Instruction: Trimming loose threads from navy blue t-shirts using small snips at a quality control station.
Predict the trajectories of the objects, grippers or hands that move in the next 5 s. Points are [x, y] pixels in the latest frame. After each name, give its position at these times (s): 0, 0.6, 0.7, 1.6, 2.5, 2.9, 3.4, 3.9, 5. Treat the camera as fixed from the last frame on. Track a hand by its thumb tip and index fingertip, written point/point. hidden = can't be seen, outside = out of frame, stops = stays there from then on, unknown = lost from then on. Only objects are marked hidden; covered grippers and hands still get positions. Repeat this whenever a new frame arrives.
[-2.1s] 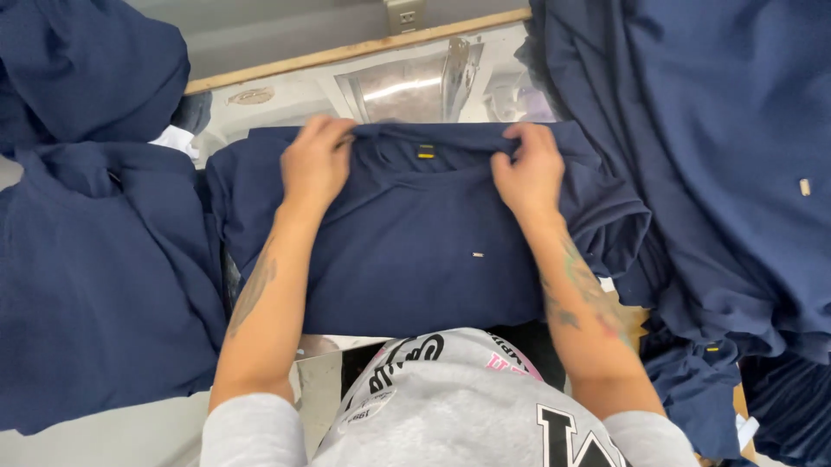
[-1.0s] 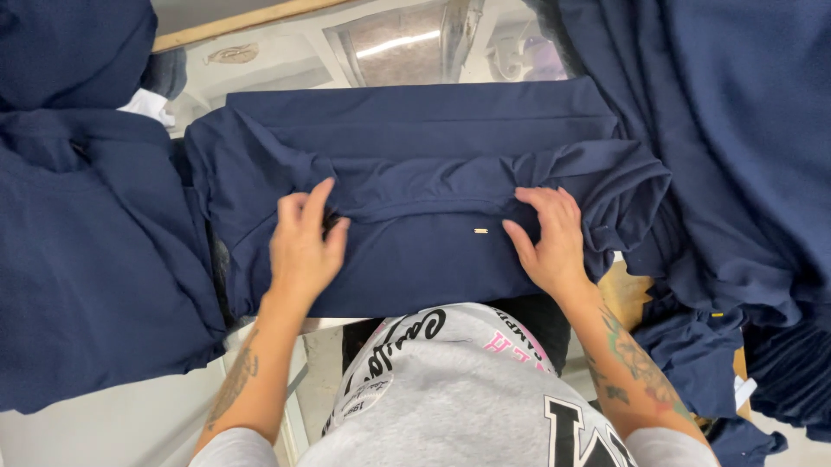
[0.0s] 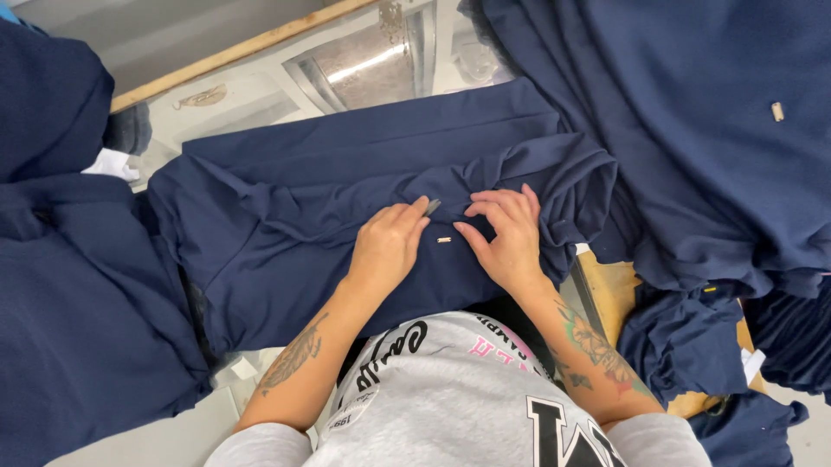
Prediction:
small thread snips: [431, 208] [434, 207] [430, 211] [438, 217] [438, 214] [441, 216] [434, 220] [448, 218] [449, 217]
left hand: [426, 219]/[427, 203] [427, 219]/[431, 205] [425, 223]/[426, 206] [430, 229]/[437, 210] [427, 224]/[434, 209] [436, 228]/[438, 210] [429, 231]/[432, 213] [439, 233]/[446, 218] [452, 221]/[453, 214]
right hand: [459, 222]/[469, 215] [467, 214]/[471, 216] [471, 212]/[475, 214] [461, 217]/[466, 218] [487, 205]/[481, 209] [490, 207]/[482, 201] [457, 222]/[463, 211] [460, 224]/[466, 216] [461, 224]/[468, 218]

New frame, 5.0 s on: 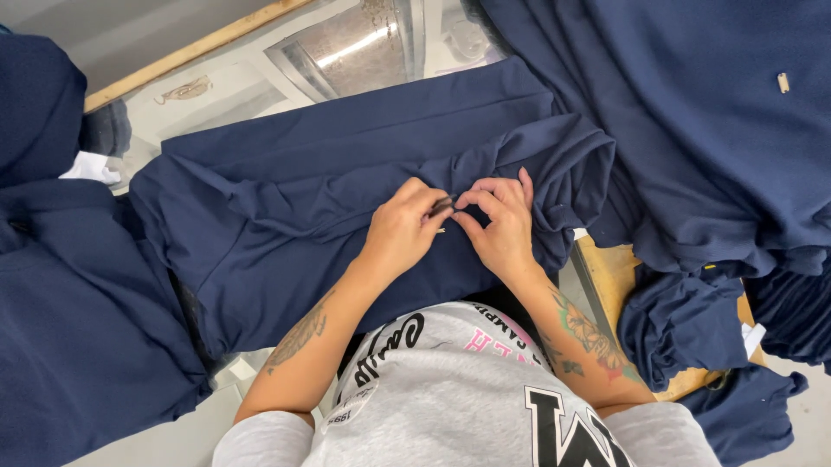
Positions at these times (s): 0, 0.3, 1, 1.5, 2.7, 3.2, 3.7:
navy blue t-shirt: [374, 208] [373, 207] [373, 205] [378, 216] [379, 216] [585, 74] outside
small thread snips: [441, 205] [424, 193] [440, 213] [271, 194] hidden hidden hidden
left hand: [444, 210]/[446, 202] [433, 195]/[429, 190] [432, 223]/[436, 208] [282, 207]/[268, 189] [200, 286]/[179, 278] outside outside
right hand: [454, 212]/[462, 205] [453, 213]/[460, 205] [454, 213]/[464, 206] [451, 215]/[466, 213] [546, 256]/[548, 226] outside outside

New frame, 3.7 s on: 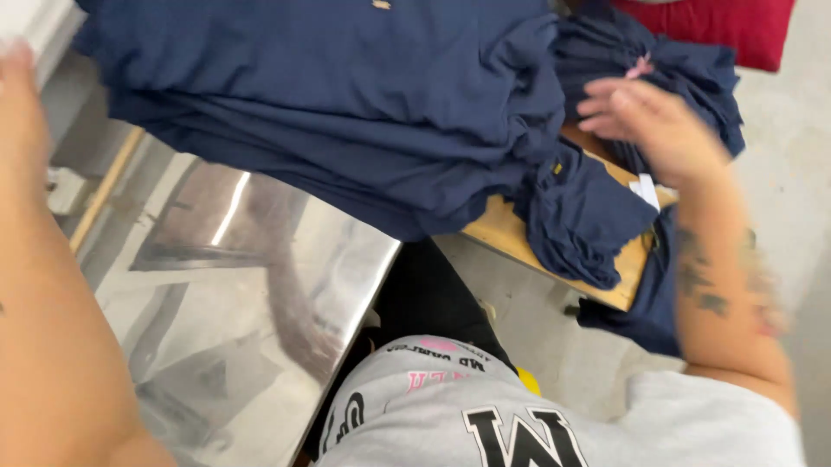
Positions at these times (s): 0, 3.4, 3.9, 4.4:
navy blue t-shirt: [584, 214] [221, 293] [219, 297] [218, 301]
left hand: [17, 46]/[23, 69] [122, 350]/[107, 341] [117, 351]/[108, 344] [112, 359]/[106, 351]
right hand: [617, 97]/[591, 92] outside outside outside

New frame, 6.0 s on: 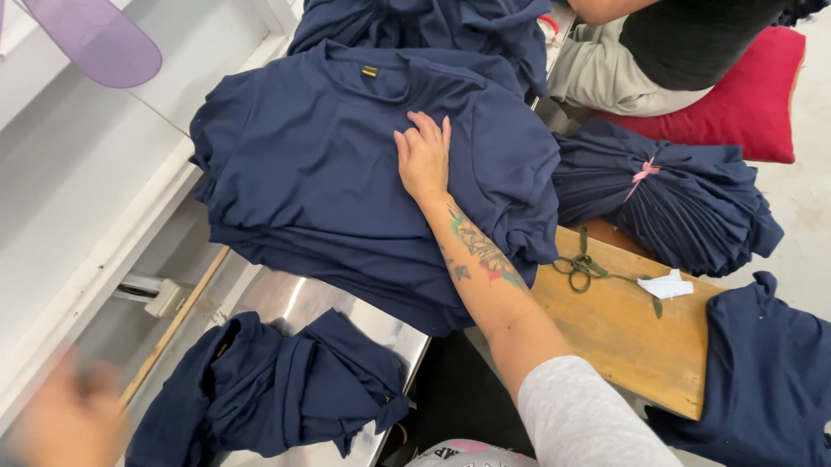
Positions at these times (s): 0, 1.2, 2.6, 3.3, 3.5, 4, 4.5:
navy blue t-shirt: [273, 389] outside [297, 389] [295, 381] [295, 379] [306, 367] [305, 363]
small thread snips: hidden hidden hidden [281, 403] [260, 406] [216, 413] outside
left hand: [107, 365]/[70, 367] [135, 367]/[115, 357] [268, 399]/[260, 392] [285, 390]/[286, 377] [276, 402]/[258, 385] [233, 411]/[210, 416] [198, 444]/[174, 427]
right hand: [397, 133]/[406, 146] [260, 372]/[199, 372] [327, 345]/[323, 348] [317, 383]/[313, 376] [319, 384]/[311, 374] [313, 345]/[313, 332] [330, 310]/[332, 314]

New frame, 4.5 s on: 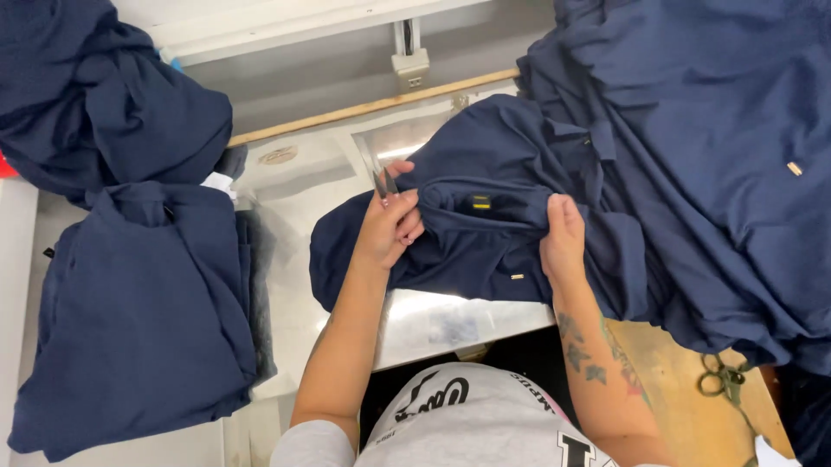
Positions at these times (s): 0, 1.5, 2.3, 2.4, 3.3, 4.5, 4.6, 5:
navy blue t-shirt: [480, 214] [484, 212] [489, 212] [493, 212] [505, 221] [486, 214] [486, 215] [499, 215]
small thread snips: [384, 185] [425, 199] [425, 207] [424, 209] [431, 210] [433, 209] [430, 205] [420, 201]
left hand: [417, 195]/[413, 166] [445, 199]/[446, 217] [455, 218]/[452, 214] [453, 217]/[452, 216] [462, 225]/[454, 222] [465, 222]/[462, 215] [457, 219]/[454, 210] [449, 208]/[439, 188]
right hand: [550, 198]/[548, 203] [560, 192]/[569, 187] [470, 226]/[478, 219] [473, 227]/[482, 224] [482, 225]/[476, 229] [502, 216]/[501, 225] [509, 218]/[532, 209] [556, 211]/[555, 208]

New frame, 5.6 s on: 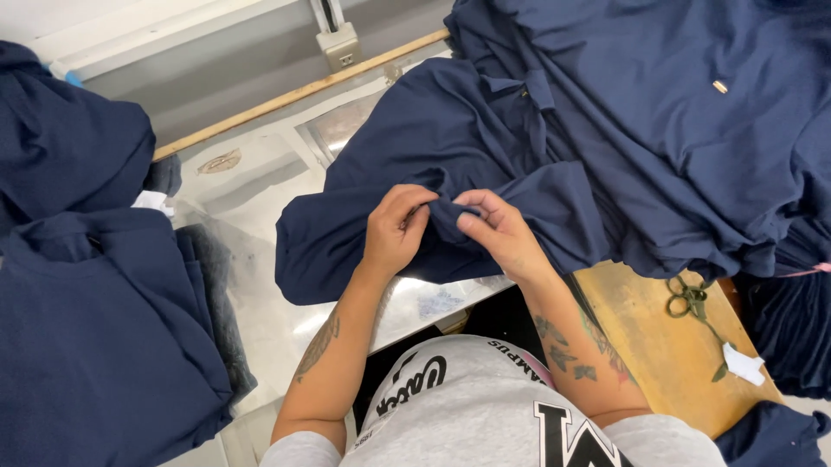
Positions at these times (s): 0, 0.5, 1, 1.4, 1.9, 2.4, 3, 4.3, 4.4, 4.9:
small thread snips: [387, 202] [406, 216] [412, 228] [411, 227] [409, 225] [407, 224] [392, 188] [326, 184] [328, 185] [351, 197]
left hand: [425, 203]/[438, 194] [430, 206]/[428, 199] [443, 221]/[440, 212] [436, 219]/[435, 211] [440, 222]/[443, 218] [434, 215]/[432, 210] [402, 197]/[396, 170] [354, 175]/[348, 197] [356, 178]/[353, 192] [380, 192]/[383, 190]
right hand: [461, 219]/[456, 206] [462, 219]/[453, 211] [456, 215]/[447, 209] [452, 217]/[447, 210] [455, 215]/[450, 209] [453, 219]/[446, 209] [469, 254]/[471, 253] [470, 177]/[480, 171] [458, 185]/[469, 181] [449, 190]/[461, 178]

